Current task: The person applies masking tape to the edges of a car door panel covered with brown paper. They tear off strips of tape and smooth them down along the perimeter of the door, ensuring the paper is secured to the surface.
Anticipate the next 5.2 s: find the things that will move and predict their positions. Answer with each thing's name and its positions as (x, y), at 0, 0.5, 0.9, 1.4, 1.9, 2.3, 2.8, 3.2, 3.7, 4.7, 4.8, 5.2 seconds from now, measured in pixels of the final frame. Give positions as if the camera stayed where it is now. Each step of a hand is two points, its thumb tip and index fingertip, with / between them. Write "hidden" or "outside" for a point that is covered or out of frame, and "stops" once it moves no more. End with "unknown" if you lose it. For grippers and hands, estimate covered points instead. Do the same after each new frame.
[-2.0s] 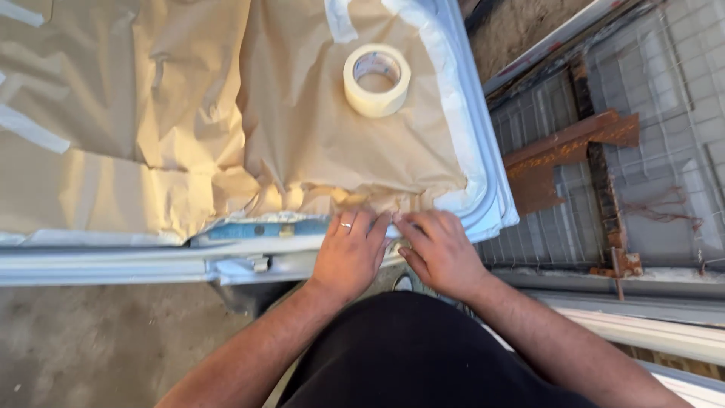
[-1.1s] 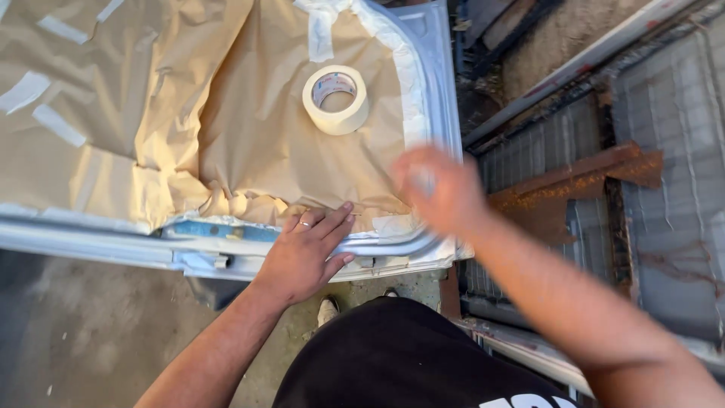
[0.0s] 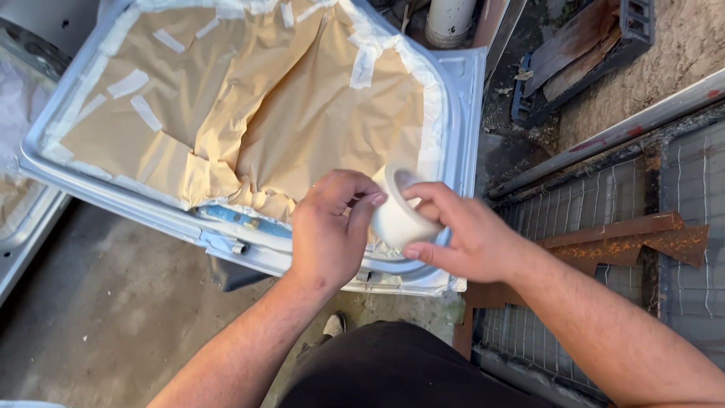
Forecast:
roll of cream masking tape: (404, 210) (448, 228) (546, 227) (538, 247) (531, 251) (536, 264) (507, 280) (469, 284) (319, 317) (322, 277) (378, 191) (389, 152)
short strip of masking tape: hidden (380, 238) (376, 223) (391, 227) (373, 229) (386, 226) stops
long strip of masking tape: hidden hidden hidden hidden hidden hidden hidden hidden hidden (193, 242) (181, 248) (250, 331)
left hand: (380, 195)/(377, 196) (351, 224)/(348, 227) (375, 226)/(349, 219) (370, 228)/(372, 214) (432, 286)/(418, 218) (401, 276)/(371, 221) (392, 284)/(363, 232) (389, 296)/(400, 243) (294, 333)/(313, 292) (145, 251)/(142, 251) (161, 266)/(142, 252) (240, 335)/(220, 316)
right hand: (407, 251)/(406, 199) (428, 240)/(419, 253) (564, 227)/(554, 223) (546, 243)/(539, 236) (539, 249)/(534, 242) (549, 257)/(541, 249) (508, 307)/(524, 235) (459, 287)/(478, 246) (322, 351)/(352, 276) (314, 306)/(307, 301) (362, 225)/(359, 207) (307, 254)/(318, 222)

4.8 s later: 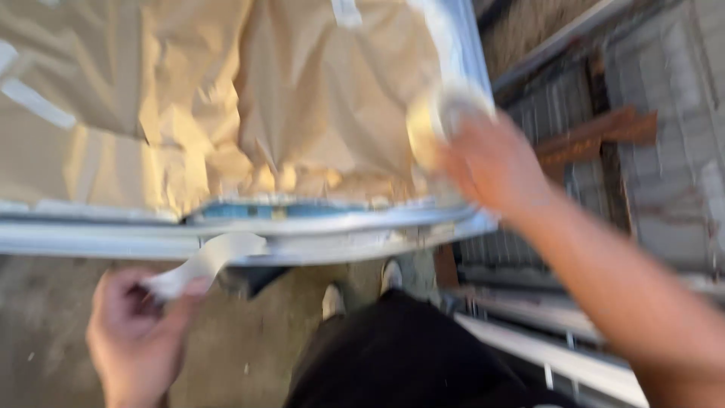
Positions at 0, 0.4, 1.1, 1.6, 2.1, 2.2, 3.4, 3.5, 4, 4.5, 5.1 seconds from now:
roll of cream masking tape: (449, 125) (432, 85) stops
long strip of masking tape: (207, 260) (384, 309) (398, 201) (392, 198) stops
left hand: (194, 290)/(156, 282) (371, 320)/(343, 309) (350, 214)/(345, 205) (346, 212)/(341, 202) (352, 212)/(344, 197) (351, 211)/(344, 196) (349, 208)/(349, 194) (350, 208)/(349, 193) (352, 209)/(352, 196) (357, 203)/(353, 191) (359, 210)/(352, 197)
right hand: (444, 164)/(438, 145) (415, 208)/(394, 175) (445, 203)/(450, 184) (439, 199)/(452, 189) (443, 197)/(464, 174) (443, 194)/(453, 187) (409, 230)/(397, 210) (404, 233)/(391, 213) (396, 234)/(387, 213) (394, 246)/(383, 209) (392, 245)/(377, 211)

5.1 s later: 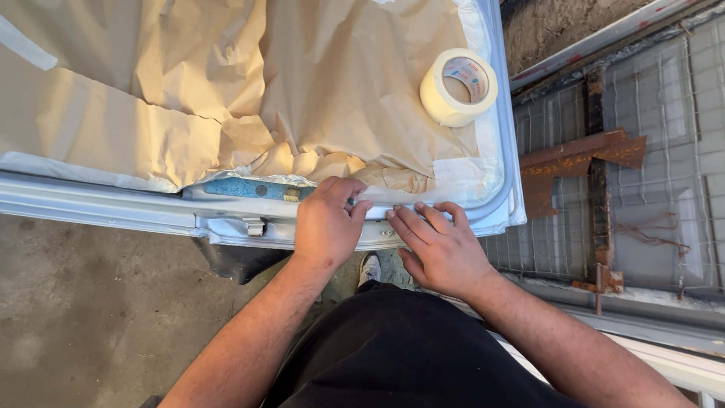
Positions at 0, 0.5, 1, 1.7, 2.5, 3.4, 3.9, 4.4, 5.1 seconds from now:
roll of cream masking tape: (459, 87) (459, 87) (459, 87) (459, 87) (459, 87) (452, 95) (462, 186) (456, 249) (482, 89)
short strip of masking tape: hidden hidden hidden hidden hidden hidden hidden (411, 270) (380, 191)
left hand: (368, 207)/(362, 192) (370, 208)/(363, 193) (365, 210)/(362, 195) (383, 234)/(393, 195) (402, 214)/(413, 198) (406, 208)/(388, 172) (450, 197)/(435, 159) (398, 271)/(399, 262) (387, 192)/(347, 176)
right hand: (399, 247)/(390, 211) (403, 241)/(384, 214) (400, 245)/(382, 217) (397, 260)/(385, 224) (412, 237)/(420, 217) (471, 132)/(470, 106) (460, 216)/(458, 195) (439, 285)/(438, 209) (453, 128)/(446, 74)

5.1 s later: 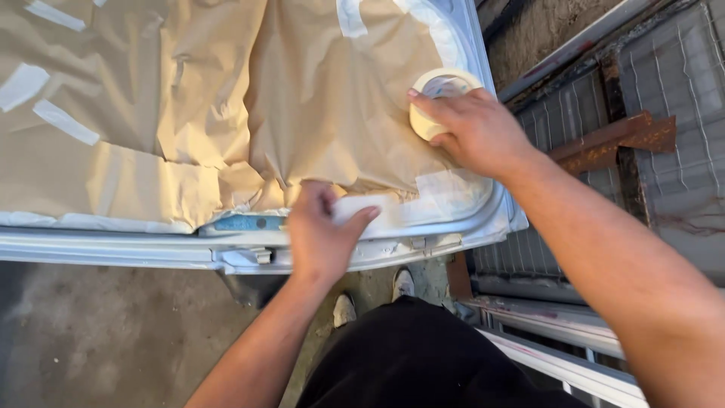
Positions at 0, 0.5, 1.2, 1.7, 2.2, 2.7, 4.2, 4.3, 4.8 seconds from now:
roll of cream masking tape: (445, 104) (446, 116) (446, 116) (446, 116) (446, 116) (426, 152) (495, 291) (465, 300) (495, 302)
short strip of masking tape: (367, 212) (389, 203) (398, 202) stops
left hand: (373, 212)/(334, 202) (386, 202)/(358, 198) (385, 245)/(375, 203) (389, 249)/(381, 210) (390, 247)/(372, 207) (419, 243)/(377, 193) (460, 317)/(455, 315) (429, 335)/(427, 333) (461, 329)/(464, 325)
right hand: (430, 143)/(411, 96) (407, 202)/(409, 181) (383, 245)/(391, 207) (394, 264)/(399, 214) (458, 177)/(458, 147) (452, 188)/(438, 163) (546, 299)/(460, 232) (507, 285)/(464, 219) (545, 324)/(512, 298)

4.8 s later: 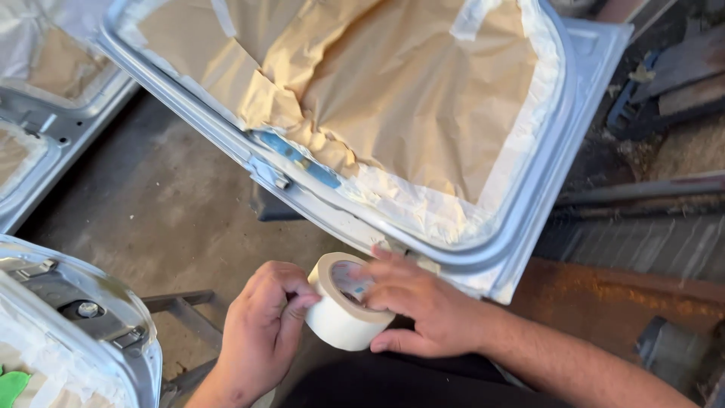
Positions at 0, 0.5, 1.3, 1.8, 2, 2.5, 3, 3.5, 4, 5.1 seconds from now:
roll of cream masking tape: (350, 301) (390, 260) (484, 136) stops
strip of masking tape: hidden (322, 303) (247, 195) (298, 167) (358, 211) (321, 168) (322, 163) (318, 162) (318, 163) (322, 165)
left hand: (312, 300)/(311, 296) (283, 314)/(276, 323) (263, 202)/(242, 184) (287, 162)/(298, 145) (298, 153)/(309, 160) (303, 149)/(306, 162) (306, 174)/(324, 140) (309, 166)/(319, 150) (297, 181)/(314, 152) (314, 168)/(323, 148)
right hand: (371, 348)/(371, 312) (377, 289)/(367, 254) (426, 181)/(447, 154) (346, 219)/(353, 205) (388, 225)/(392, 215) (336, 183)/(356, 188) (331, 173)/(354, 184) (335, 173)/(348, 187) (328, 173)/(351, 184) (337, 192)/(354, 178)

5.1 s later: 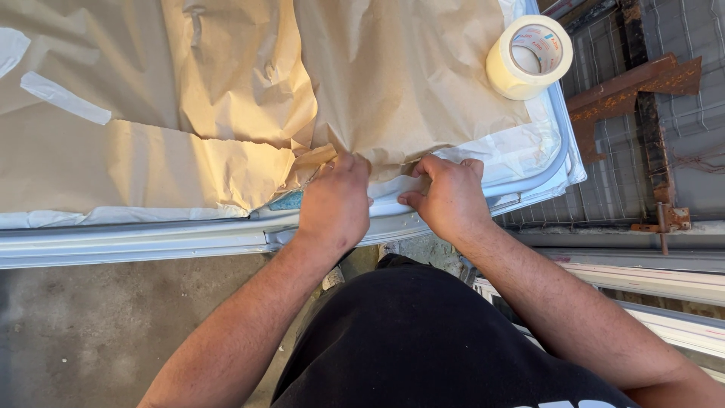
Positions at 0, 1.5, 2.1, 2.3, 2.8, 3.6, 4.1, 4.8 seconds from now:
roll of cream masking tape: (529, 58) (529, 58) (529, 58) (529, 58) (529, 58) (521, 66) (444, 215) (475, 259)
strip of masking tape: (393, 190) (414, 190) (414, 190) (400, 195) (392, 199) stops
left hand: (367, 200)/(361, 175) (399, 233)/(430, 198) (400, 223)/(429, 192) (397, 235)/(419, 210) (385, 237)/(400, 209) (365, 201)/(363, 194) (417, 230)/(420, 216) (309, 245)/(307, 238)
right hand: (405, 204)/(417, 180) (454, 208)/(466, 197) (455, 198)/(469, 202) (450, 209)/(440, 198) (393, 263)/(403, 197) (532, 120)/(526, 78) (435, 256)/(450, 236) (482, 321)/(468, 304)

